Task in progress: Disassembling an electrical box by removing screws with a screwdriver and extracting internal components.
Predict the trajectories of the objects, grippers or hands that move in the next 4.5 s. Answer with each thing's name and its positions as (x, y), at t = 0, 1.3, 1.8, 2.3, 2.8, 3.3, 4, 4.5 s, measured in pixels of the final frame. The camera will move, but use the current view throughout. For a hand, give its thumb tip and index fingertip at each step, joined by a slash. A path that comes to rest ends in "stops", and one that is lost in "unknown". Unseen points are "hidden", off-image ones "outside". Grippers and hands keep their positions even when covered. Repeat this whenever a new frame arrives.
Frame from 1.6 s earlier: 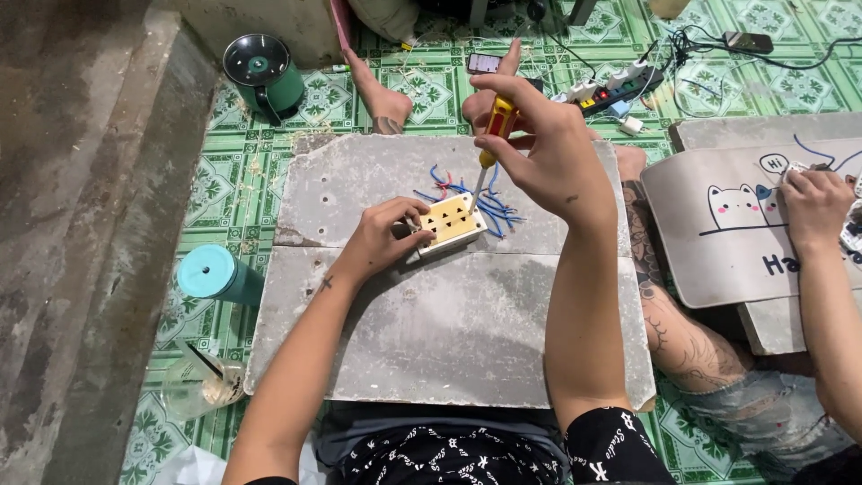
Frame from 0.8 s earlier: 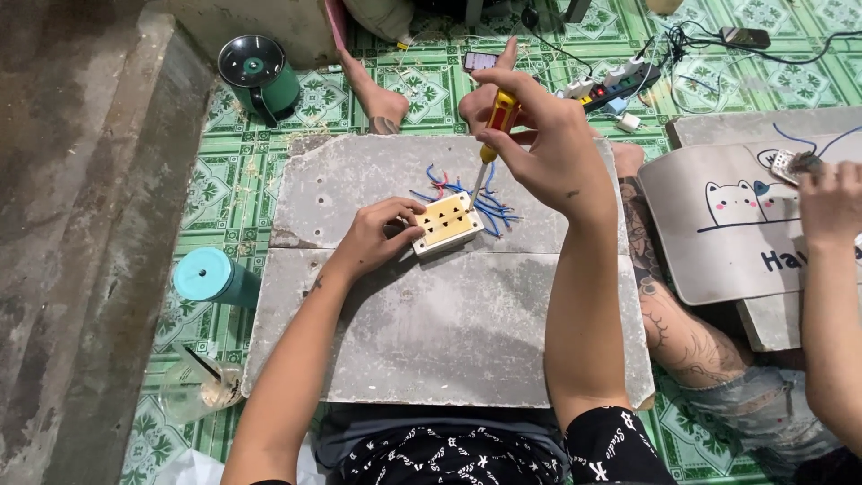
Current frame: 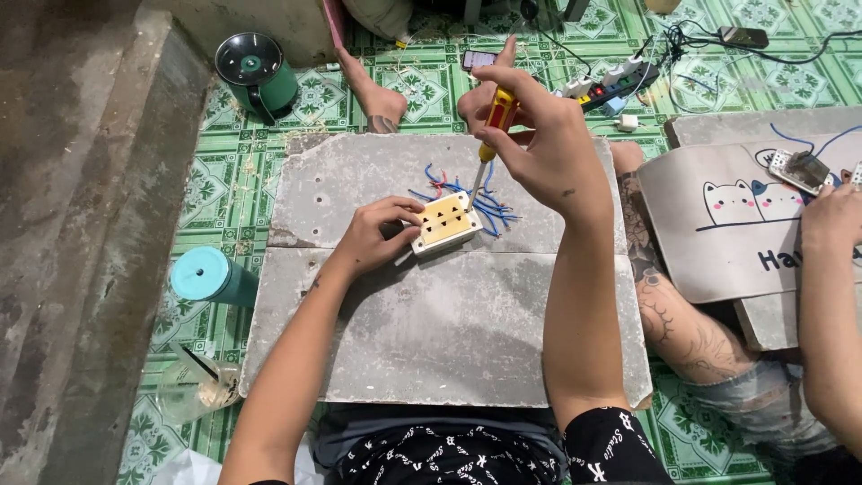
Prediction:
yellow and red screwdriver: (492, 133) (491, 137) (483, 148) stops
left hand: (420, 229)/(420, 227) (392, 206)/(392, 202) (439, 254)/(434, 197) stops
right hand: (480, 129)/(476, 77) (480, 130)/(476, 76) (463, 135)/(462, 101) (483, 127)/(459, 81) (495, 112)/(477, 59) (486, 118)/(474, 60) (481, 127)/(459, 86) (481, 126)/(465, 85)

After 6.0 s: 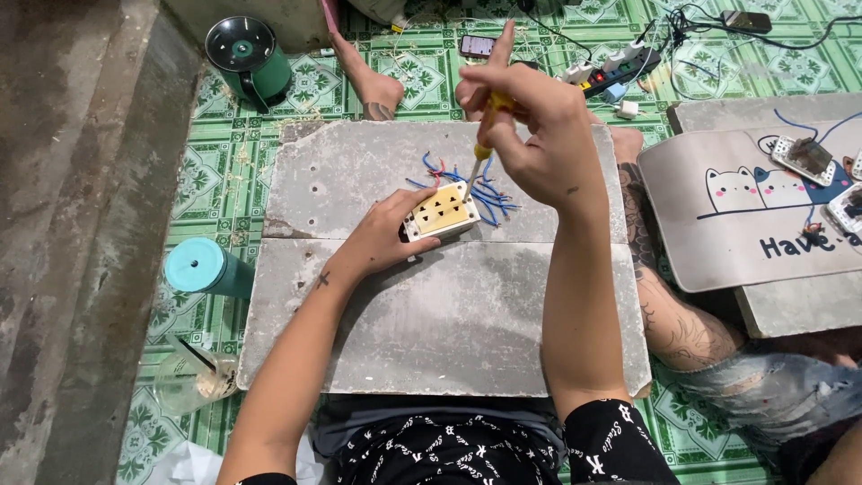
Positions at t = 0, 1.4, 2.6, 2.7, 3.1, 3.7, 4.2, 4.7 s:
left hand: (435, 242)/(437, 190) (435, 242)/(437, 189) (436, 241)/(438, 188) (436, 242)/(438, 188) (436, 242)/(438, 187) (437, 242)/(437, 187) (441, 217)/(444, 187) (469, 204)/(469, 204)
right hand: (500, 117)/(460, 77) (471, 101)/(457, 76) (495, 106)/(463, 67) (493, 108)/(462, 84) (491, 98)/(468, 71) (482, 96)/(465, 70) (488, 102)/(460, 77) (516, 122)/(472, 93)

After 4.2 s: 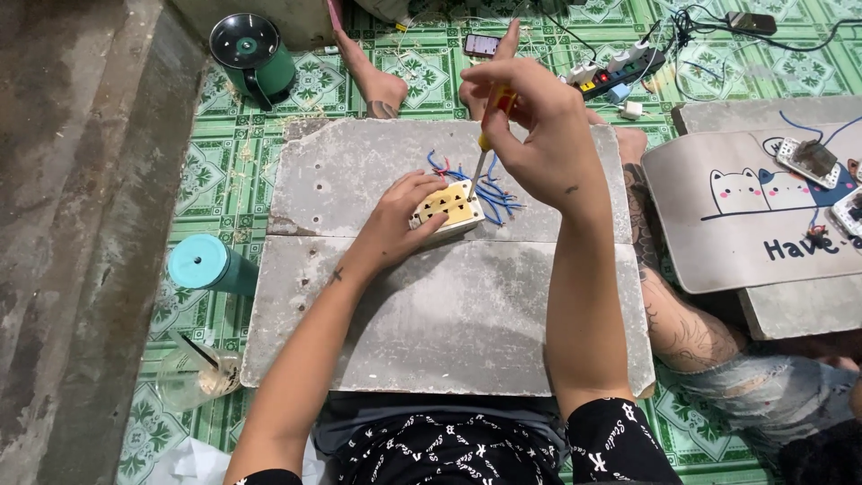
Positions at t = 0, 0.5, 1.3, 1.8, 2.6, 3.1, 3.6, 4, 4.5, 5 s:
yellow and red screwdriver: (490, 131) (508, 132) (518, 132) (529, 131) (513, 139) (503, 141) stops
left hand: (445, 217)/(447, 186) (473, 203)/(472, 203) (480, 195)/(464, 192) (478, 195)/(466, 198) (479, 198)/(469, 204) (478, 197)/(467, 200) (481, 197)/(470, 194) (478, 197)/(472, 197) (481, 202)/(480, 192) (484, 196)/(470, 196)
right hand: (494, 101)/(466, 77) (522, 122)/(479, 92) (527, 114)/(498, 87) (534, 107)/(510, 81) (518, 117)/(487, 96) (505, 119)/(474, 96) (501, 121)/(470, 98) (502, 121)/(473, 101) (500, 122)/(476, 108) (506, 122)/(473, 100)

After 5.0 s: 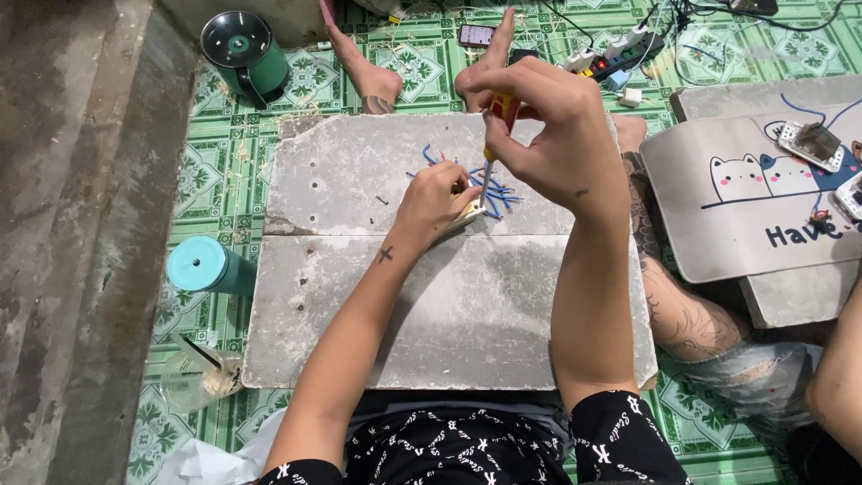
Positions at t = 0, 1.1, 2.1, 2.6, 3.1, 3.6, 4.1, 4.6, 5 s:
yellow and red screwdriver: (496, 136) (491, 136) (495, 136) (495, 137) (506, 135) (520, 132) (518, 131) (517, 192) (517, 218)
white and yellow socket faceplate: (454, 203) (449, 205) (444, 206) (444, 206) (448, 202) (396, 137) (328, 142) stops
left hand: (480, 190)/(466, 189) (480, 187)/(462, 186) (468, 162)/(464, 174) (392, 176)/(381, 186) (473, 228)/(461, 176) (404, 137)/(391, 120) (298, 135)/(330, 124) stops
right hand: (498, 114)/(463, 92) (490, 114)/(460, 86) (489, 114)/(465, 93) (494, 113)/(465, 92) (498, 107)/(481, 92) (520, 110)/(497, 75) (515, 111)/(492, 78) (442, 170)/(419, 153) (462, 224)/(431, 186)

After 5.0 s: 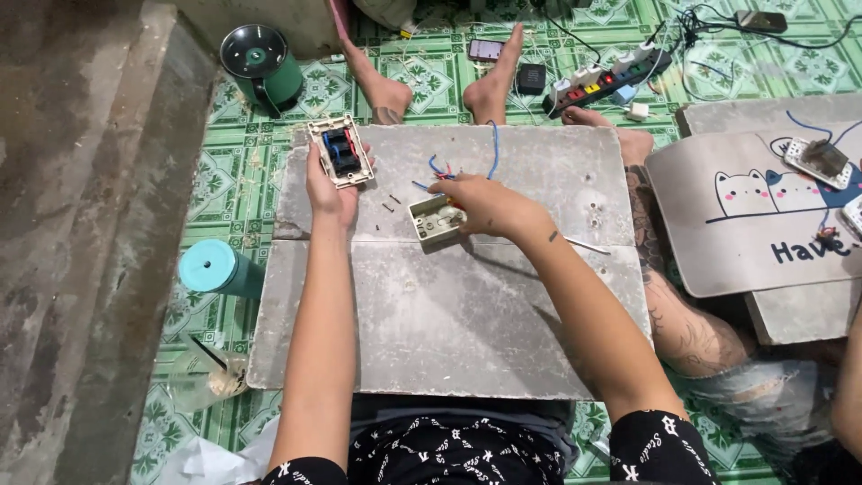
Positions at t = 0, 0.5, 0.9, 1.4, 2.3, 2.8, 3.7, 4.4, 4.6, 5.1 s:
yellow and red screwdriver: (519, 226) (444, 151) (436, 145) (552, 177) (601, 170) (501, 173) (496, 202) (510, 195) (559, 164) (638, 121)
white and yellow socket faceplate: (341, 152) (321, 151) (324, 147) (431, 212) (449, 246) (452, 245) stops
cream plastic back box: (442, 220) (400, 139) stops
left hand: (311, 143)/(338, 133) (291, 151)/(311, 132) (290, 153)/(312, 128) (424, 202)/(431, 177) (455, 229)/(458, 211) (451, 159)/(458, 138) (456, 182)/(458, 180) (444, 174)/(461, 174) (447, 184)/(454, 169) (459, 277)/(462, 217)
right hand: (465, 231)/(435, 193) (413, 159)/(402, 119) (395, 152)/(396, 105) (549, 138)/(538, 101) (635, 117)/(628, 132) (513, 188)/(511, 168) (505, 221)/(495, 212) (517, 216)/(511, 205) (553, 187)/(558, 164) (653, 132)/(673, 106)

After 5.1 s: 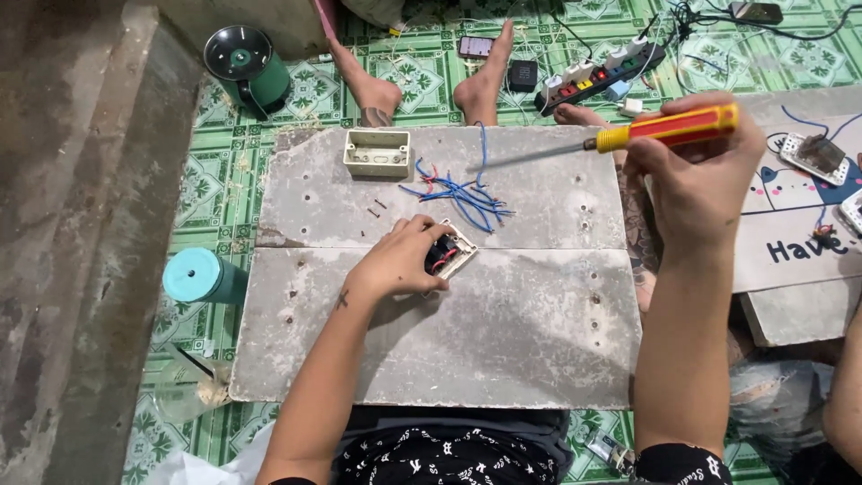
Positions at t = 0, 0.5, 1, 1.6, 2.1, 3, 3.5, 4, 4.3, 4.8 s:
yellow and red screwdriver: (622, 136) (533, 184) (499, 216) (468, 220) (445, 216) (458, 212) (457, 214) (474, 228) (474, 222) (483, 207)
left hand: (448, 291)/(450, 229) (449, 270)/(452, 227) (444, 250)/(436, 229) (436, 274)/(463, 239) (451, 281)/(452, 245) (449, 277)/(450, 242) stops
right hand: (637, 148)/(658, 119) (512, 195)/(530, 140) (472, 228)/(478, 186) (443, 236)/(459, 210) (439, 227)/(433, 199) (441, 225)/(457, 190) (468, 221)/(433, 185) (469, 228)/(437, 204) (493, 224)/(432, 188) (487, 197)/(452, 163)

